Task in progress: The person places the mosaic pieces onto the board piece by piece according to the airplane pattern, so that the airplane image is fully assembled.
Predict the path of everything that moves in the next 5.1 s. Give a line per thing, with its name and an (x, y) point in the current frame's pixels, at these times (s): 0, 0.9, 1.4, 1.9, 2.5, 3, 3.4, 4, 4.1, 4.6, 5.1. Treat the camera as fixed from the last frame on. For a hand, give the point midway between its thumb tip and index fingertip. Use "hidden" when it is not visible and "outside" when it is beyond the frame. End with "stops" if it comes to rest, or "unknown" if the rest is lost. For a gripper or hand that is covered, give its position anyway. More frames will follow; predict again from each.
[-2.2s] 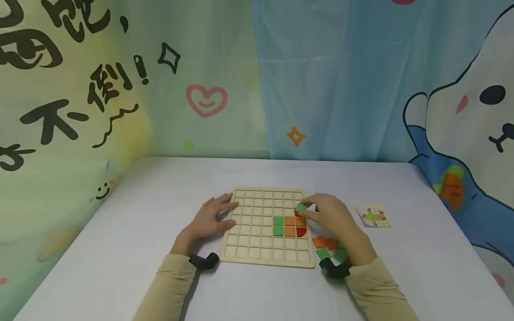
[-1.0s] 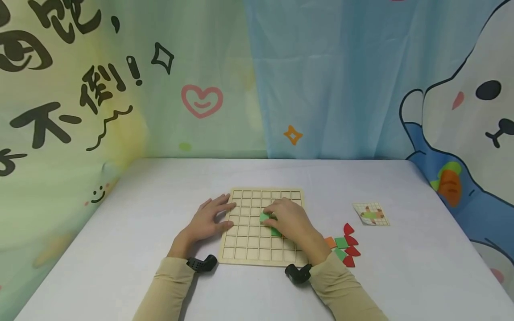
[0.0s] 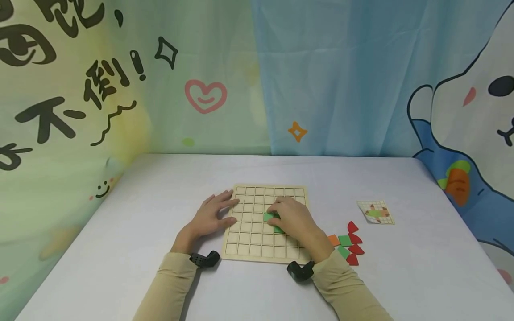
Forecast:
green square tile: (324, 251) (324, 251) (324, 251) (324, 251) (324, 251) (324, 251) (326, 252) (329, 222) (330, 222) (325, 215) (326, 212)
orange square tile: (320, 239) (320, 239) (320, 239) (320, 239) (320, 239) (320, 239) (320, 239) (316, 215) stops
right hand: (273, 216) (273, 216) (273, 216) (272, 216) (279, 209) (315, 213) (318, 224) (331, 214) (332, 218) (329, 215) (329, 212)

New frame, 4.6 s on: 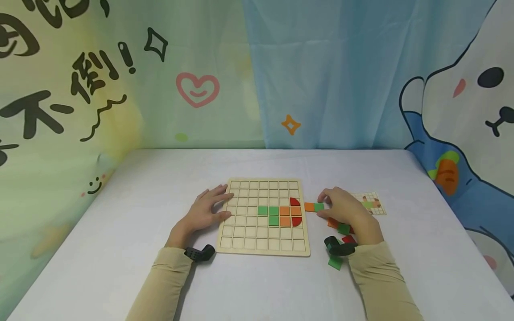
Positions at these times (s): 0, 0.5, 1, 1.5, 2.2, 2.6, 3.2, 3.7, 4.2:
green square tile: (319, 208) (320, 204) (320, 202) (305, 197) (278, 203) (275, 205) (263, 207) (254, 208) (253, 210)
right hand: (323, 208) (323, 205) (323, 201) (309, 198) (283, 204) (279, 205) (268, 207) (258, 209) (257, 210)

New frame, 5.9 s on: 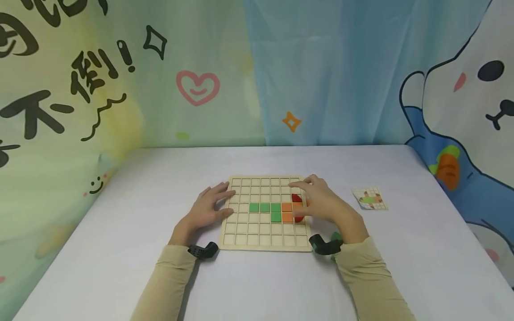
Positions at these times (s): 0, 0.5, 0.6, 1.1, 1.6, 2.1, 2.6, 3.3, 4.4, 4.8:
green square tile: (339, 256) (339, 256) (337, 256) (322, 245) (316, 220) (314, 218) (313, 215) (312, 212) (315, 208) (311, 205)
right hand: (295, 198) (320, 219) (323, 225) (315, 220) (318, 213) (318, 218) (317, 215) (318, 212) (320, 209) (316, 205)

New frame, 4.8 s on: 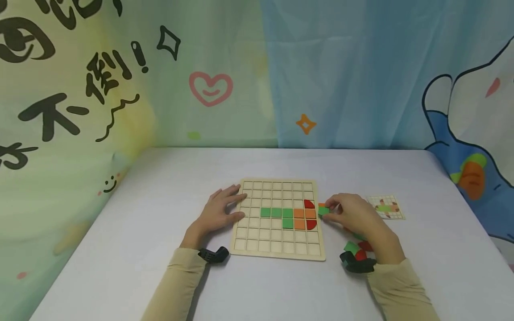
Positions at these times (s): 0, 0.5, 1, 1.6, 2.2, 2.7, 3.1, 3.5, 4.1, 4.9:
green square tile: (324, 211) (305, 212) (283, 216) (276, 220) stops
green square tile: (352, 248) (352, 248) (352, 248) (352, 248) (352, 248) (352, 248) (352, 248) (352, 248) (352, 249) (340, 233)
right hand: (329, 212) (311, 212) (290, 216) (283, 220) (282, 222) (283, 222) (283, 222) (310, 202) (341, 222) (340, 231)

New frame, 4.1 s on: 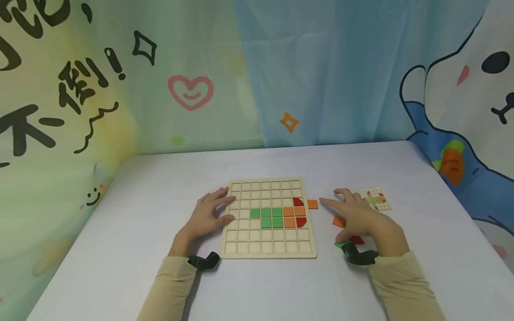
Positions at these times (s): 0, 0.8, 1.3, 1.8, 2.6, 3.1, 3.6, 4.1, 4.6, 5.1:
green square tile: (341, 243) (328, 228) (325, 219) (322, 215) (321, 214) (320, 209) (302, 205) (276, 211) (258, 215) (256, 219)
right hand: (330, 217) (329, 226) (328, 219) (327, 215) (328, 213) (326, 210) (309, 206) (283, 211) (267, 216) (264, 220)

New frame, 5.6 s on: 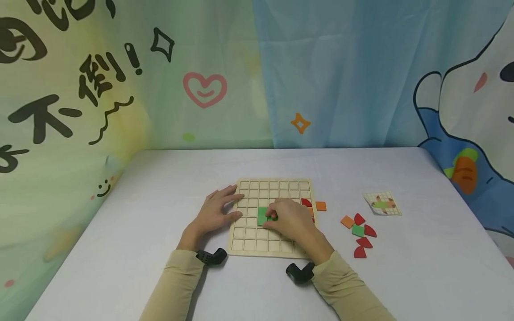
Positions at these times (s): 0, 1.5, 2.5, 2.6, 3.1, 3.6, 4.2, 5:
green square tile: (358, 231) (358, 231) (358, 231) (358, 231) (358, 230) (337, 235) (325, 223) (323, 219)
right hand: (270, 222) (270, 223) (342, 212) (348, 215) (350, 215) (334, 210) (327, 222) (331, 219)

